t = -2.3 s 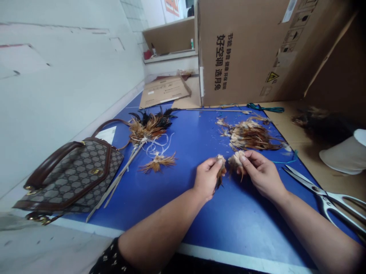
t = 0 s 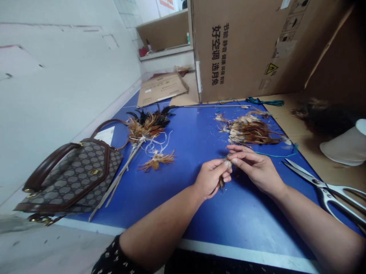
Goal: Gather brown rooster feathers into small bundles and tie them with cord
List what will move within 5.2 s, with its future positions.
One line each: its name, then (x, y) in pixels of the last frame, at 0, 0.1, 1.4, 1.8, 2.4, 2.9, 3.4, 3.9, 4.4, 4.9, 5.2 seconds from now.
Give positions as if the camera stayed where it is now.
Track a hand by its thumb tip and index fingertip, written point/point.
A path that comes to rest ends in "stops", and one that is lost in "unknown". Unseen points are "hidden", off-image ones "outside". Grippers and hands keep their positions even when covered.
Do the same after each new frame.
brown feather bundle: (225, 170) (225, 170) (214, 163) (214, 163) (215, 158) (222, 163) (226, 165) (226, 166) (216, 161) stops
teal cord: (283, 156) (283, 156) (294, 148) (265, 137) (243, 153) (244, 155) (244, 157) (237, 165) (248, 218) (249, 207) (249, 207)
left hand: (233, 163)/(233, 166) (232, 162)/(233, 168) (217, 151)/(217, 154) (219, 153)/(220, 156) (218, 154)/(221, 153) (228, 158)/(224, 164) (234, 162)/(230, 168) (234, 164)/(227, 173) (222, 155)/(221, 159) stops
right hand: (233, 160)/(229, 159) (233, 160)/(230, 158) (258, 151)/(258, 153) (277, 138)/(277, 136) (250, 156)/(245, 156) (255, 153)/(248, 152) (254, 156)/(244, 150) (242, 166)/(240, 170) (252, 204)/(253, 211) (242, 158)/(236, 158) (243, 153)/(241, 155)

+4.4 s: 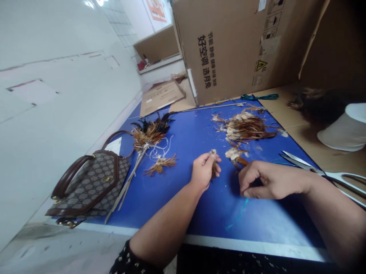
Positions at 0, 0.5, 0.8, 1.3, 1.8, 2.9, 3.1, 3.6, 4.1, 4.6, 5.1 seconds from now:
brown feather bundle: (213, 160) (214, 161) (214, 159) (217, 163) (218, 165) (215, 164) (217, 164) (219, 165) (217, 164) (220, 165) (215, 164)
teal cord: (241, 209) (243, 198) stops
small loose tuft of brown feathers: (235, 156) (233, 156) (232, 155) (228, 152) (223, 154) stops
right hand: (245, 196)/(247, 202) (239, 154)/(234, 155) (237, 149)/(237, 151) (230, 152)/(230, 154) (223, 156)/(225, 158) (226, 155)/(228, 158) (224, 155)/(227, 159) stops

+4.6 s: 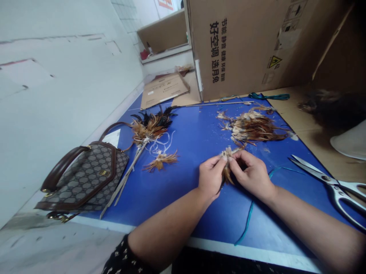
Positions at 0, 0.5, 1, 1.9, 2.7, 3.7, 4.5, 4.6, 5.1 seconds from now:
brown feather bundle: (226, 166) (221, 164) (225, 167) (225, 167) (227, 170) (230, 175) (221, 163) stops
left hand: (229, 158)/(230, 159) (223, 153)/(223, 160) (230, 159)/(231, 158) (228, 158)/(231, 160) (234, 161)/(234, 170) (242, 172)/(242, 179) (223, 152)/(226, 156) stops
right hand: (230, 159)/(232, 163) (232, 158)/(234, 162) (227, 161)/(231, 167) (229, 162)/(230, 156) (235, 160)/(227, 155) (237, 165)/(237, 172) (243, 160)/(240, 161) (245, 158)/(243, 161) (245, 148)/(246, 152)

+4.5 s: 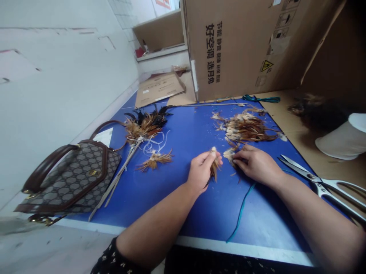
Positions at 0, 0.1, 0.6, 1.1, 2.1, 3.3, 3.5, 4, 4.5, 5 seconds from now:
brown feather bundle: (214, 162) (214, 162) (216, 163) (219, 166) (222, 168) (219, 166) stops
left hand: (217, 152)/(219, 156) (217, 151)/(218, 155) (216, 153)/(221, 155) (221, 157)/(227, 158) (227, 162)/(232, 164) (222, 156)/(224, 160) (223, 155)/(224, 159) (227, 160)/(227, 165) (227, 160)/(226, 167) (225, 159)/(225, 163)
right hand: (236, 160)/(233, 160) (237, 158)/(235, 160) (237, 147)/(238, 152) (233, 155)/(232, 158) (230, 159)/(227, 160) (230, 157)/(228, 160) (227, 159)/(224, 161) (227, 158)/(223, 149) (227, 159)/(221, 156) (227, 160)/(223, 157)

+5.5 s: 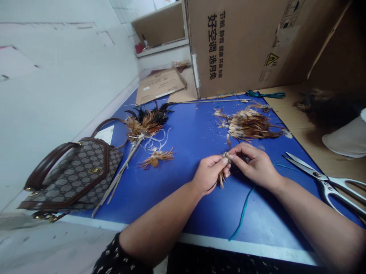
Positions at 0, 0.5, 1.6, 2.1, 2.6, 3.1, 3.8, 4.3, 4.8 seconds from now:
brown feather bundle: (224, 166) (225, 167) (213, 158) (213, 159) (224, 163) (225, 172) (218, 161) (228, 163) (235, 165)
teal cord: (246, 200) (246, 200) (246, 200) (227, 172) (230, 160) (234, 163) (232, 156) (233, 161) (236, 167)
left hand: (230, 159)/(230, 166) (232, 160)/(232, 167) (220, 148)/(219, 152) (217, 146)/(218, 150) (228, 158)/(230, 164) (234, 165)/(233, 171) (223, 153)/(224, 155) (232, 161)/(227, 169) (240, 169)/(239, 173)
right hand: (230, 155)/(230, 157) (232, 155)/(233, 159) (238, 217)/(237, 213) (235, 177)/(238, 182) (233, 163)/(235, 165) (238, 163)/(235, 163) (238, 159)/(232, 158) (240, 166)/(243, 169) (237, 162)/(240, 167)

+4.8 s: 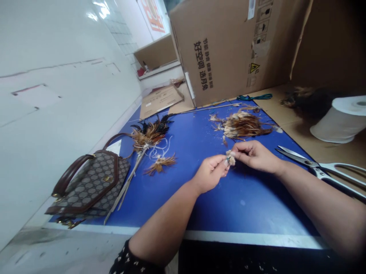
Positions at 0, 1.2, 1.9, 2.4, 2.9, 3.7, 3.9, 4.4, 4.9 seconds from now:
brown feather bundle: (228, 160) (219, 158) (217, 159) (223, 165) (218, 156) (223, 164) (225, 161) (216, 159) (216, 157)
teal cord: (228, 161) hidden (258, 167) (270, 156) (257, 158) (262, 156) hidden hidden hidden
left hand: (231, 161)/(233, 167) (223, 152)/(222, 159) (221, 151)/(220, 158) (224, 168)/(225, 172) (221, 153)/(222, 159) (223, 170)/(225, 175) (228, 161)/(228, 169) (221, 152)/(223, 156) (220, 151)/(220, 150)
right hand: (229, 156)/(234, 162) (223, 156)/(233, 165) (218, 163)/(225, 173) (231, 166)/(234, 172) (223, 162)/(231, 169) (230, 168)/(234, 173) (227, 157)/(232, 165) (220, 161)/(226, 170) (228, 159)/(229, 156)

